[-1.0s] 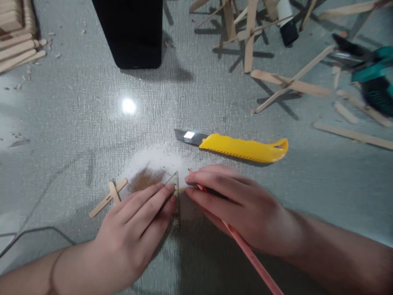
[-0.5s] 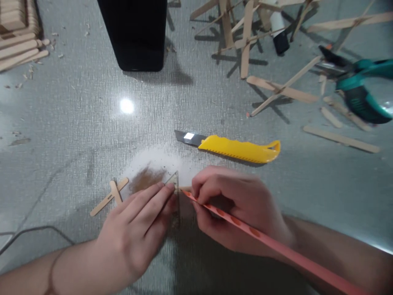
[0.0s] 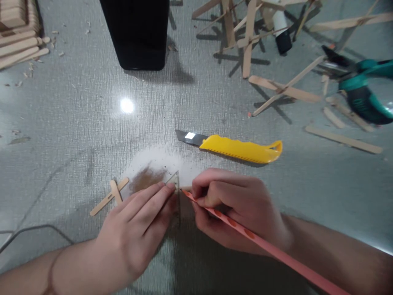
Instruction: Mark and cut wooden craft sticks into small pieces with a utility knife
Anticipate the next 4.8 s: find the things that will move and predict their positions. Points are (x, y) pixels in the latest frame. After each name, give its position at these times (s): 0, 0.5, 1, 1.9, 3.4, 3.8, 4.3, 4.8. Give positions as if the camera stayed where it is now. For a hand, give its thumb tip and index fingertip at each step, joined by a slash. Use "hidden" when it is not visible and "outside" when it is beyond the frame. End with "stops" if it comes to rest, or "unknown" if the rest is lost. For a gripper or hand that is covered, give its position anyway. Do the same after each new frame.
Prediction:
pink pencil: (258, 240) (269, 237) (273, 229) (274, 228) (269, 226) (269, 226) (269, 224) (268, 222)
clear triangular ruler: (176, 197) (170, 202) stops
right hand: (199, 199)/(212, 217) (200, 200)/(214, 212) (199, 198)/(212, 209) (199, 197)/(210, 209) (197, 196)/(211, 207) stops

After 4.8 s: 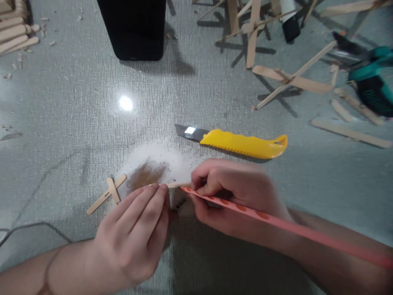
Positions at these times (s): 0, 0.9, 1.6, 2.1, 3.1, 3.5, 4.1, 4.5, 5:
clear triangular ruler: (171, 199) (171, 199) (171, 199) (172, 199) (172, 199) (172, 199) (173, 192) (175, 190) (176, 188)
wooden craft stick: (175, 185) (175, 186) (175, 185) (175, 185) (176, 185) (176, 185) (176, 187) (181, 186) (183, 185)
left hand: (163, 214)/(167, 204) (163, 213)/(166, 205) (163, 215)/(167, 206) (164, 214)/(167, 206) (165, 215)/(166, 206) (165, 214)/(167, 206) (167, 214)/(174, 205) (169, 211)/(180, 199) (169, 215)/(180, 201)
right hand: (197, 193)/(214, 203) (198, 193)/(208, 204) (197, 193)/(213, 203) (198, 193)/(212, 203) (197, 192)/(213, 202) (198, 193)/(212, 202) (198, 192)/(205, 200) (200, 194)/(207, 201) (200, 193)/(207, 207)

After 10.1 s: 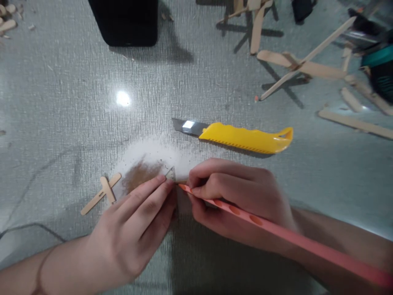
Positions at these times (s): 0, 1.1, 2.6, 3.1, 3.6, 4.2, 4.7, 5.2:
pink pencil: (273, 229) (274, 227) (278, 225) (316, 237) (324, 216) (342, 231) (360, 273) (208, 97)
clear triangular ruler: (172, 186) (172, 186) (163, 182) hidden hidden hidden (134, 232) hidden
wooden craft stick: (179, 182) (179, 181) (174, 185) (177, 188) (175, 188) (179, 195) (168, 225) (174, 205)
left hand: (167, 216)/(175, 197) (166, 218)/(176, 196) (159, 211)/(167, 201) (175, 221)/(176, 197) (180, 224)/(173, 199) (167, 221)/(170, 218) (140, 223)/(131, 214) (162, 227)/(171, 223)
right hand: (196, 189)/(206, 210) (195, 189)/(204, 208) (199, 197)/(206, 210) (200, 200)/(208, 214) (196, 193)/(204, 203) (205, 189)/(218, 204) (212, 189)/(222, 205) (256, 115)/(232, 105)

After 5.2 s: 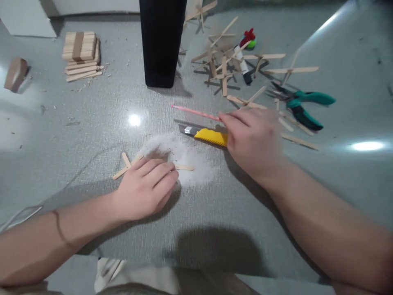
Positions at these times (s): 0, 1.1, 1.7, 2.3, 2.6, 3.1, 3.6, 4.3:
yellow utility knife: (215, 137) (209, 146) (236, 161) (238, 161) (242, 158) (252, 158) (253, 157) (242, 170)
left hand: (171, 183)/(178, 179) (175, 186)/(174, 168) (169, 180)/(176, 170) (170, 175)/(175, 162) stops
right hand: (227, 123)/(216, 119) (214, 141)/(200, 134) (209, 155)/(203, 143) (200, 155)/(201, 148) (201, 150)/(201, 149) (199, 153)/(200, 153) (195, 155)/(196, 159) (189, 160)/(188, 165)

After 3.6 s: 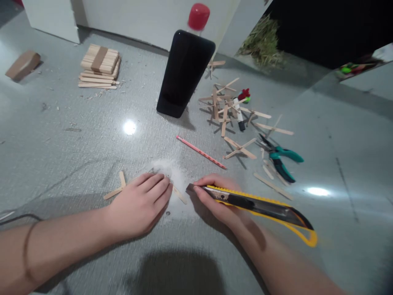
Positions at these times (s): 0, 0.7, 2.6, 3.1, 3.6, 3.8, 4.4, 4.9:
yellow utility knife: (249, 204) (240, 217) hidden (224, 232) (223, 233) (221, 233) (219, 234) (223, 227)
right hand: (194, 187)/(194, 190) (188, 192)/(186, 196) unknown

